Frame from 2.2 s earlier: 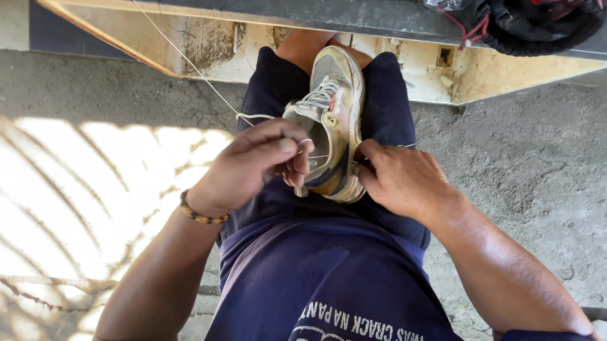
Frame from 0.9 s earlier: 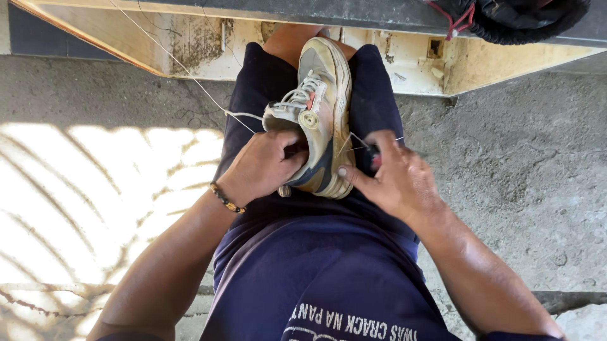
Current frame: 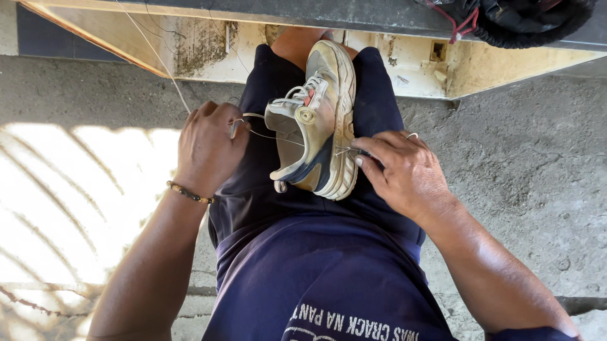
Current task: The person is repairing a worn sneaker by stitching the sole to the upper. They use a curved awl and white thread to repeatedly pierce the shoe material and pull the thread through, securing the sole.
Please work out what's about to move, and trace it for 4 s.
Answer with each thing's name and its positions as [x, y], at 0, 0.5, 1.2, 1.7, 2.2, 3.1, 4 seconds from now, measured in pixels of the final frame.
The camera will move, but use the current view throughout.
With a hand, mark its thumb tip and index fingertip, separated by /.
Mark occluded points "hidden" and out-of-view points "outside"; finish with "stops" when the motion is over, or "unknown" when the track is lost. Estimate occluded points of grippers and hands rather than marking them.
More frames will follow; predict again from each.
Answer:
worn white sneaker: [320, 121] [320, 121] [321, 81] stops
stitching awl with red and black handle: [365, 154] [370, 158] [413, 159] [422, 142] [423, 145] [425, 150] [382, 158]
white thread: [270, 136] [241, 130] [380, 136] [363, 142] [387, 136] [379, 167] [366, 140]
left hand: [246, 127]/[237, 124] [300, 149]/[303, 143] [373, 123]/[381, 116] [350, 125]/[357, 133] [379, 133]/[398, 133] [335, 180]/[356, 159] [289, 136]/[287, 143]
right hand: [359, 157]/[356, 143] [362, 161]/[358, 146] [386, 159]/[386, 149] [397, 136]/[385, 132] [359, 148]/[364, 146] [405, 136]/[402, 115] [361, 161]/[357, 136]

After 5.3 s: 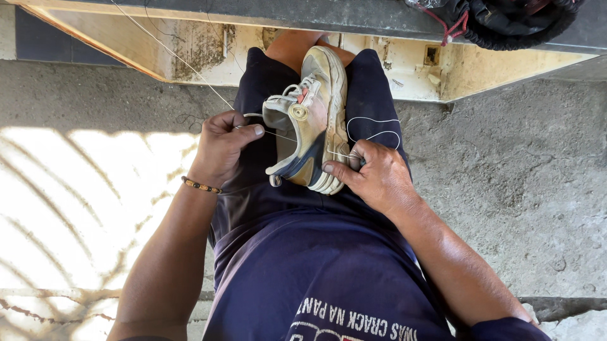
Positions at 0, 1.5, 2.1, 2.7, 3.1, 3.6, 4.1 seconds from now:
worn white sneaker: [313, 121] [315, 114] [316, 113] [317, 109] [312, 104] [312, 102] [318, 127]
stitching awl with red and black handle: [361, 162] [353, 175] [352, 173] [337, 166] [342, 166] [348, 166] [355, 166]
white thread: [351, 142] [376, 142] [376, 142] [376, 142] [376, 142] [376, 142] [377, 133]
left hand: [264, 128]/[243, 137] [314, 178]/[309, 167] [313, 178]/[319, 159] [316, 182]/[301, 180] [314, 182]/[299, 179] [313, 180]/[300, 178] [307, 156]/[307, 154]
right hand: [326, 165]/[356, 168] [346, 178]/[339, 159] [350, 175]/[340, 159] [342, 173]/[347, 174] [333, 176]/[341, 170] [325, 173]/[329, 162] [344, 175]/[357, 163]

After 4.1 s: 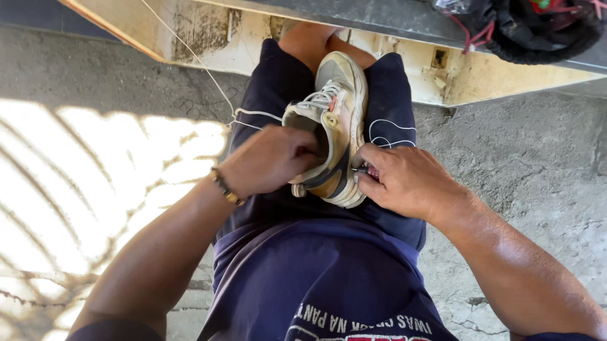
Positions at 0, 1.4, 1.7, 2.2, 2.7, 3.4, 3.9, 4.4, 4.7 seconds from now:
worn white sneaker: [334, 129] [331, 126] [331, 128] [331, 128] [335, 130] [338, 131] [344, 133] [352, 136] [360, 113]
stitching awl with red and black handle: [366, 170] [389, 183] [376, 180] [374, 165] [381, 170] [373, 164] [374, 166] [374, 166] [399, 193]
white thread: [387, 135] [378, 152] [375, 150] [370, 141] [370, 141] [368, 137] [370, 139] [370, 138] [376, 156]
left hand: [318, 157]/[317, 155] [321, 156]/[310, 161] [293, 151]/[282, 155] [261, 132]/[254, 122] [300, 151]/[311, 146] [309, 151]/[311, 147] [307, 152]/[312, 147] [309, 153]/[313, 147] [302, 136]/[307, 128]
right hand: [355, 179]/[368, 167] [393, 183]/[380, 170] [344, 191]/[363, 163] [371, 168]/[367, 155] [376, 174]/[370, 159] [370, 169]/[366, 155] [373, 171]/[369, 156] [375, 170]/[369, 157] [395, 180]/[380, 174]

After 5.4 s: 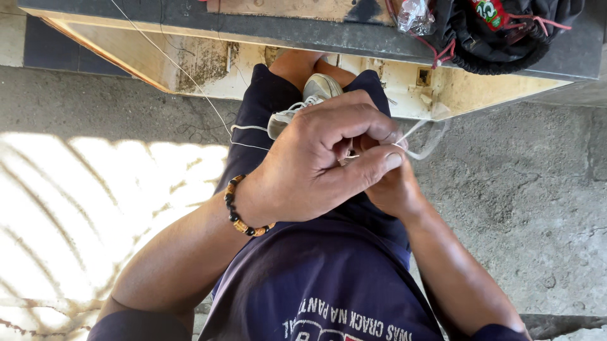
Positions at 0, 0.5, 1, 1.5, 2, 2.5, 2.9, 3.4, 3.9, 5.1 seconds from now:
worn white sneaker: [318, 95] [318, 95] [318, 95] [317, 139] [318, 139] [315, 139] [316, 137] [317, 139] [323, 139] [322, 138]
stitching awl with red and black handle: [411, 185] [451, 174] [390, 172] [357, 165] [373, 170] [357, 174] [357, 173] [393, 166] [366, 193] [338, 184]
white thread: [413, 140] [390, 156] [421, 162] [344, 158] [361, 161] [365, 153] [361, 157] [355, 150] [372, 161] [372, 161]
left hand: [395, 148]/[395, 153] [368, 148]/[355, 155] [400, 149]/[417, 132] [296, 153]/[281, 165] [294, 159]/[295, 156] [297, 163]/[277, 163] [279, 153]/[259, 162] [281, 134]/[264, 130] [316, 197]/[310, 186] [323, 196]/[313, 188]
right hand: [364, 157]/[362, 150] [431, 175]/[415, 168] [371, 179]/[373, 183] [350, 168]/[342, 151] [348, 175]/[358, 153] [323, 182]/[349, 175] [324, 183]/[349, 176] [372, 163]/[377, 146] [354, 196]/[346, 175] [344, 192]/[350, 191]

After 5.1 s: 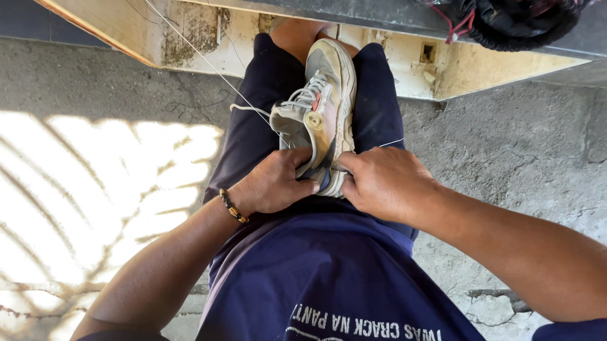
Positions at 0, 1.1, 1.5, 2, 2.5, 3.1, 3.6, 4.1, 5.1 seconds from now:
stitching awl with red and black handle: [340, 170] [353, 154] [361, 159] [363, 159] [357, 160] [378, 159] [389, 182] [368, 154] [377, 157]
white thread: [251, 106] [245, 112] [271, 142] [280, 137] [259, 91] [360, 152] [365, 153] [286, 133] [345, 150]
left hand: [323, 183]/[313, 175] [316, 161]/[319, 135] [247, 135]/[237, 110] [269, 139]/[268, 125] [317, 148]/[320, 146] [311, 157]/[321, 155] [306, 144]/[293, 149] [249, 119]/[232, 125] [296, 125]/[305, 116]
right hand: [346, 179]/[352, 178] [350, 171]/[356, 158] [351, 168]/[354, 155] [352, 168]/[362, 159] [353, 169]/[365, 159] [359, 168]/[392, 156] [383, 167]/[368, 161] [362, 156]/[360, 142] [362, 162]/[358, 146]

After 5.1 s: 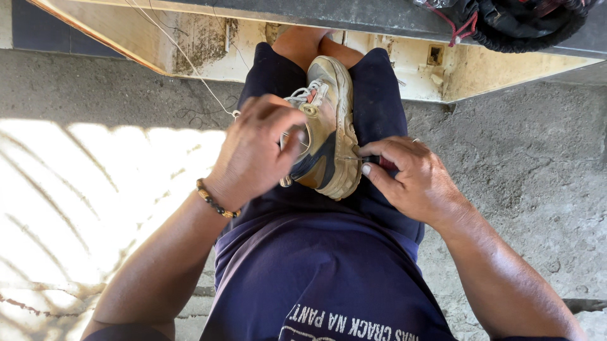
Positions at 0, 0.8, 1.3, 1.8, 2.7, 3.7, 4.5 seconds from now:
stitching awl with red and black handle: [377, 161] [373, 160] [501, 179] [384, 158] [397, 194] [362, 169] [394, 162]
white thread: [346, 154] [395, 111] [400, 126] [403, 104] [370, 132] [366, 134] [372, 128]
left hand: [297, 131]/[306, 121] [389, 127]/[385, 129] [364, 137]/[365, 150] [397, 123]/[414, 122] [285, 137]/[277, 156] [277, 135]/[253, 141] [254, 120]/[247, 115]
right hand: [362, 166]/[358, 151] [348, 157]/[346, 148] [470, 184]/[453, 171] [365, 161]/[371, 163] [390, 166]/[394, 196] [325, 177]/[359, 175] [361, 160]/[368, 156]

